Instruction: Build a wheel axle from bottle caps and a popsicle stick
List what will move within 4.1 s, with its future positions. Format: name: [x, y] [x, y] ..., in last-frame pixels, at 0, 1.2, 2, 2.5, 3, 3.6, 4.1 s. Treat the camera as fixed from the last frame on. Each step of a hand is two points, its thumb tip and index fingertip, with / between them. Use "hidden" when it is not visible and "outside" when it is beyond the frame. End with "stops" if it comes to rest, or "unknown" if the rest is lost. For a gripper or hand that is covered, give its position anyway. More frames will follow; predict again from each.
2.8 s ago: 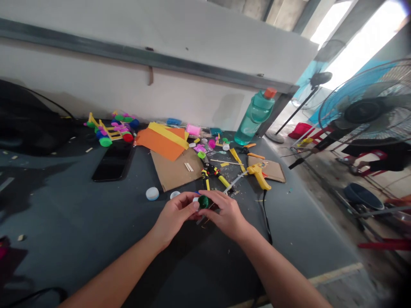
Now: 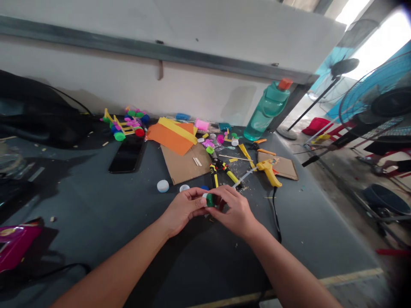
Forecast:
white bottle cap: [205, 198] [202, 197] [186, 181] [193, 185] [183, 179] [184, 175] [186, 177]
green bottle cap: [210, 200] [207, 198] [196, 203] stops
yellow hot glue gun: [268, 170] [268, 170] [268, 170] [266, 169] [293, 158] [239, 173] [228, 185]
long translucent glue stick: [238, 182] [238, 182] [238, 182] [226, 192] [290, 235] [324, 232] [319, 238]
left hand: [209, 199]/[208, 194] [208, 197]/[207, 193] [186, 176]/[191, 180] [192, 180]/[197, 184] [179, 172]/[190, 178] [182, 176]/[183, 169] [183, 176]/[186, 172]
right hand: [210, 206]/[206, 196] [209, 207]/[205, 190] [220, 188]/[220, 186] [262, 177]/[270, 172] [278, 170]/[285, 159] [242, 178]/[229, 178] [228, 193]/[216, 193]

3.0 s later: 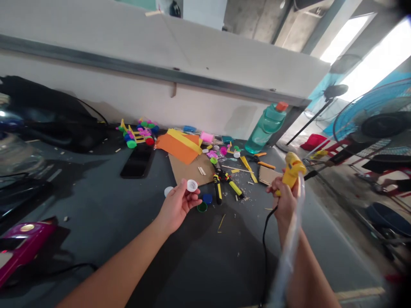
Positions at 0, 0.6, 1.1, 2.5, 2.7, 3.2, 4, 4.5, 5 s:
yellow hot glue gun: [292, 171] [244, 182] [234, 192] [226, 198] stops
long translucent glue stick: [290, 244] [319, 236] [314, 241] [297, 236] [306, 243] [305, 242] [302, 239] stops
left hand: [189, 179]/[198, 185] [191, 183]/[192, 177] [192, 182]/[194, 179] [192, 182]/[199, 192] [191, 182]/[199, 191] [192, 183]/[199, 191] [193, 183]/[198, 190] [193, 182]/[198, 188] [191, 180]/[196, 185]
right hand: [278, 182]/[285, 171] [246, 187]/[233, 187] [233, 200]/[222, 200] [226, 209]/[222, 217] stops

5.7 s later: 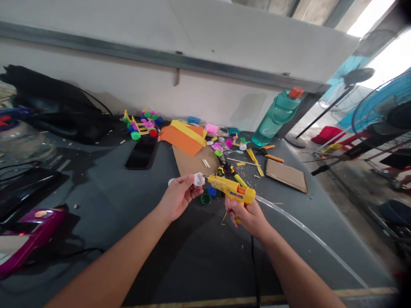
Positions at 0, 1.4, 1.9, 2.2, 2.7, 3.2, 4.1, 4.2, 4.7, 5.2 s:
yellow hot glue gun: [232, 190] [232, 189] [231, 190] [231, 191] [232, 189] [232, 189] [230, 191] [229, 191] [231, 190] [244, 183]
long translucent glue stick: [315, 235] [311, 234] [313, 232] [312, 236] [313, 235] [313, 233] [315, 235] [314, 234] [307, 225] [307, 217]
left hand: [196, 174]/[201, 178] [196, 174]/[200, 176] [196, 175]/[201, 176] [197, 175]/[201, 177] [197, 175]/[201, 176] [196, 175]/[200, 175] [194, 174]/[194, 172] stops
right hand: [229, 200]/[229, 209] [230, 198]/[225, 203] [226, 200]/[228, 210] [226, 202]/[229, 211] [229, 198]/[229, 209] [230, 197]/[229, 209] [226, 201]/[229, 212] [225, 202]/[229, 213] [229, 200]/[228, 212] [245, 188]/[231, 193]

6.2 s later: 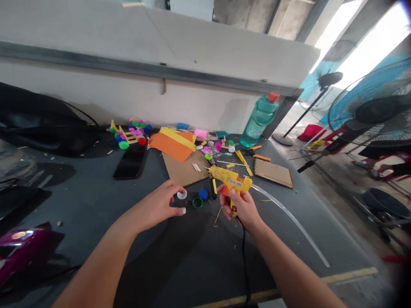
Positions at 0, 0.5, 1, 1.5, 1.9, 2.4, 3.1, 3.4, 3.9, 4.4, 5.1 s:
white bottle cap: [183, 208] [183, 221] stops
yellow hot glue gun: [232, 182] [231, 184] [229, 185] [218, 189] [188, 175] [189, 174] [198, 179] stops
long translucent glue stick: [297, 219] [295, 222] [285, 226] [275, 233] [247, 198] [230, 242] [239, 244] [242, 245] stops
left hand: [183, 210]/[187, 196] [166, 177]/[171, 188] [209, 209]/[215, 214] [226, 217]/[225, 198] [198, 190]/[189, 176] [191, 188]/[183, 175] [197, 194]/[192, 179] [197, 194]/[192, 179] [194, 194]/[190, 182] stops
right hand: [230, 188]/[219, 191] [227, 191]/[219, 192] [226, 192]/[214, 191] [222, 201]/[205, 197] [230, 183]/[226, 174] [213, 214]/[205, 207] [214, 198]/[216, 214] [217, 195]/[217, 214] [215, 197]/[215, 216] [216, 196]/[216, 216] [212, 200]/[218, 213]

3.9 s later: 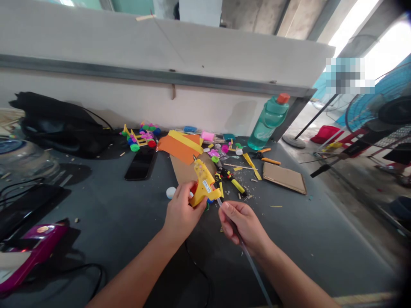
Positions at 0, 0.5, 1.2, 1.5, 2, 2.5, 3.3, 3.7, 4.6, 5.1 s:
yellow hot glue gun: [205, 183] [205, 183] [206, 183] [206, 183] [205, 182] [207, 184] [208, 185] [207, 183] [236, 185] [245, 183]
long translucent glue stick: [248, 254] [248, 254] [249, 254] [256, 256] [243, 250] [242, 253] [256, 267] [243, 251] [284, 245] [293, 225]
left hand: [201, 197]/[197, 185] [202, 196]/[197, 189] [201, 197]/[199, 187] [202, 196]/[198, 187] [201, 196]/[197, 185] [204, 198]/[201, 186] [202, 199]/[201, 184] [205, 199]/[197, 183] [205, 203]/[202, 182] [186, 190]/[187, 196]
right hand: [222, 201]/[221, 221] [222, 201]/[222, 221] [219, 204]/[224, 218] [223, 200]/[224, 217] [227, 199]/[223, 212] [221, 205]/[223, 216] [222, 208]/[228, 215] [234, 191]/[223, 198] [244, 186]/[234, 189] [253, 184]/[245, 200]

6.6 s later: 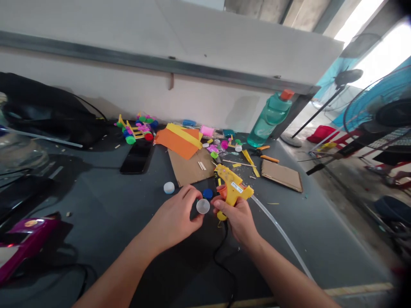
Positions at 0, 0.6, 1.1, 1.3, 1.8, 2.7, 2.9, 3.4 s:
white bottle cap: [203, 206] [185, 182] [187, 184] [187, 187] [188, 189] [186, 187] [186, 186] [183, 182]
yellow hot glue gun: [232, 187] [232, 190] [228, 193] stops
long translucent glue stick: [284, 234] [297, 216] [298, 220] [287, 205] [286, 208] [290, 210] stops
left hand: [197, 212]/[202, 203] [189, 187]/[183, 181] [186, 186]/[189, 184] [187, 186]/[191, 186] [185, 185]/[193, 194] [184, 185]/[191, 191] [185, 186]/[190, 188] [183, 186]/[185, 179]
right hand: [214, 201]/[219, 190] [226, 197]/[217, 198] [226, 200]/[217, 211] [226, 199]/[217, 213] [225, 201]/[220, 215] [224, 201]/[224, 216] stops

